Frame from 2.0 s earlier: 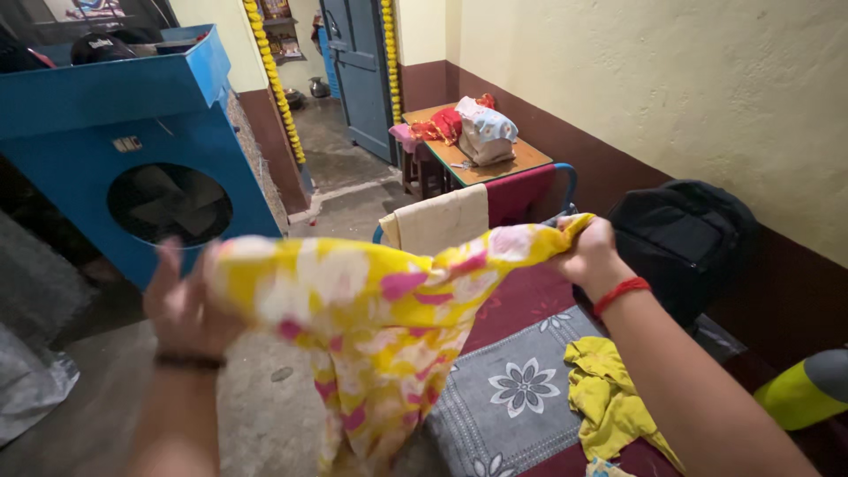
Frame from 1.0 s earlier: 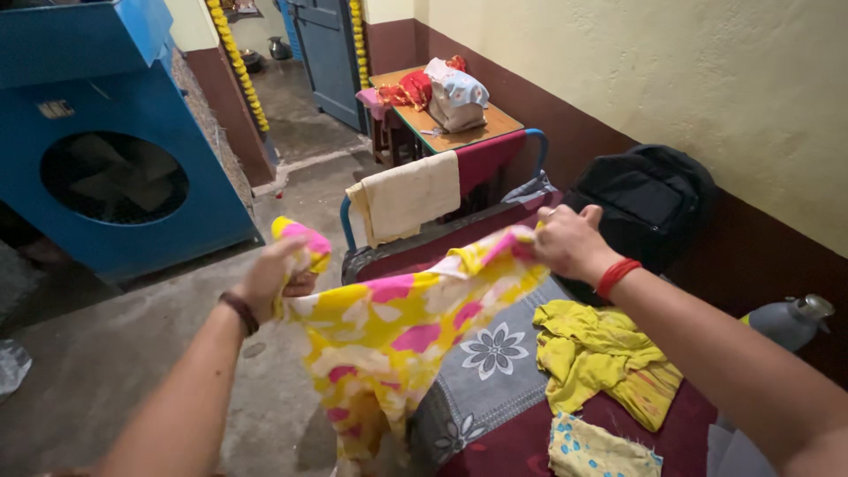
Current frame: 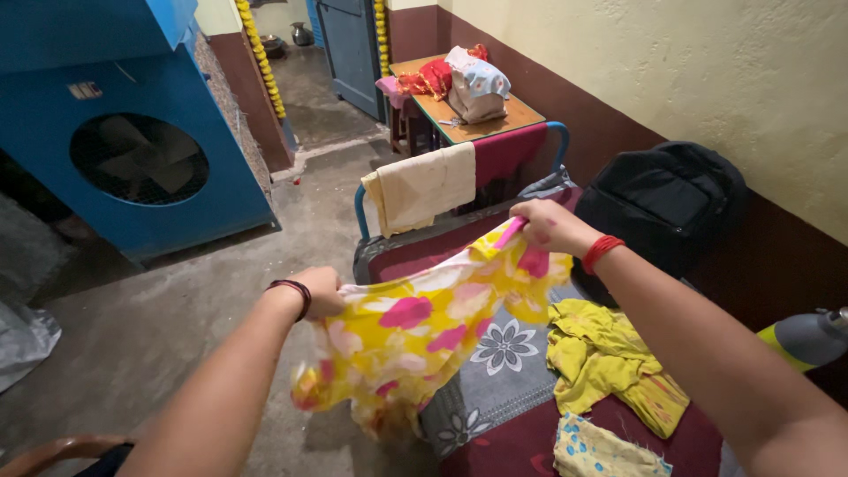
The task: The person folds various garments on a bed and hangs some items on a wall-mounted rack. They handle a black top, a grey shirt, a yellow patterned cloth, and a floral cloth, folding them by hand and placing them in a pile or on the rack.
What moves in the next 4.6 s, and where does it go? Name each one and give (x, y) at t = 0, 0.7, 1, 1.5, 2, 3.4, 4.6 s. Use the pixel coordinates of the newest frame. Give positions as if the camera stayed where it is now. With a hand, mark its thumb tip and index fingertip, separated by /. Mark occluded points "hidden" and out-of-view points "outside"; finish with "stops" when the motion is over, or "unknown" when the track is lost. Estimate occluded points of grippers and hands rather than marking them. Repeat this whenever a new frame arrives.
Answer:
yellow floral garment with pink and white flowers: (413, 331) (367, 330) (331, 356) (312, 382) (314, 396) (318, 360) (299, 307)
left hand: (336, 306)/(332, 307) (296, 261)/(293, 257) (248, 277)/(256, 282) (305, 263)/(293, 250) (293, 279)/(314, 226) (321, 305)/(293, 237) (183, 173)/(214, 176)
right hand: (523, 233)/(515, 225) (452, 216)/(459, 227) (420, 237)/(415, 252) (311, 263)/(316, 269) (303, 292)/(294, 281) (407, 277)/(398, 270) (345, 253)/(325, 243)

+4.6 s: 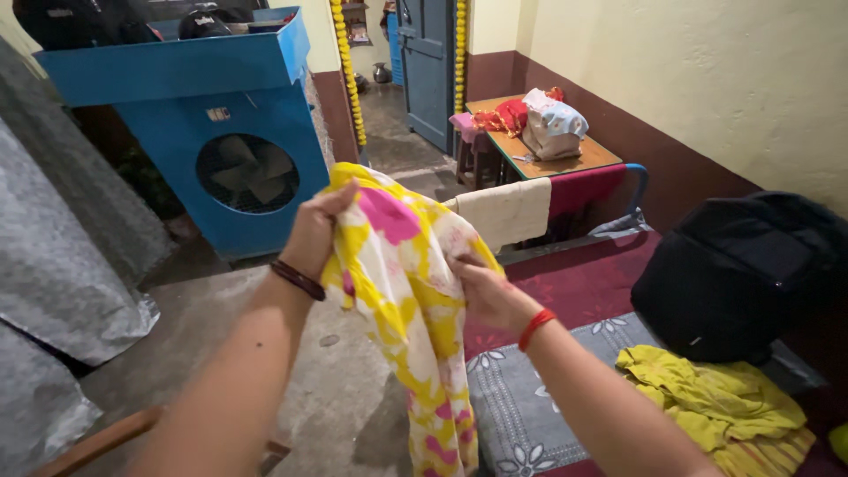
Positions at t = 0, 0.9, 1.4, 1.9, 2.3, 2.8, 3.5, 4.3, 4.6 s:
yellow floral garment with pink and white flowers: (413, 305) (385, 307) (401, 347) (446, 314) (474, 304) (463, 289) (489, 257) (519, 325) (538, 326)
left hand: (352, 180)/(370, 185) (401, 145)/(409, 147) (518, 233)/(526, 200) (457, 269)/(442, 246) (451, 267)/(460, 256) (450, 260)/(422, 252) (448, 190)/(476, 193) (543, 187)/(557, 190) (548, 201)/(559, 203)
right hand: (452, 263)/(431, 253) (418, 305)/(398, 274) (435, 245)/(411, 240) (522, 163)/(477, 171) (557, 162)/(510, 161) (575, 126)/(520, 114) (578, 106)/(530, 130) (644, 243)/(585, 229) (623, 241)/(604, 233)

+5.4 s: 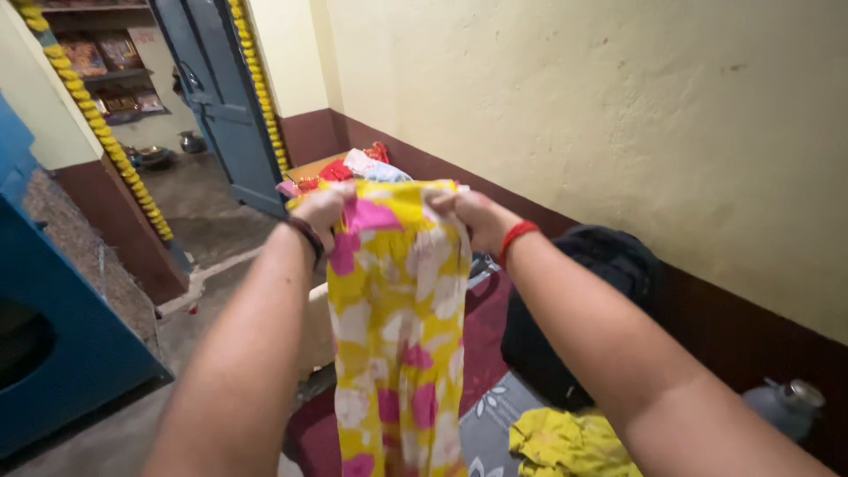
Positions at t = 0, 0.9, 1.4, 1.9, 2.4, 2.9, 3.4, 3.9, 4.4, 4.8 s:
yellow floral garment with pink and white flowers: (398, 331) (458, 465) outside outside (472, 466) (479, 461) outside outside outside outside
left hand: (355, 186)/(364, 193) outside outside outside outside outside (478, 426)/(494, 436) (385, 401)/(388, 400) (356, 451)/(316, 443) (365, 417)/(352, 412)
right hand: (430, 201)/(411, 204) outside outside outside outside outside outside outside outside outside

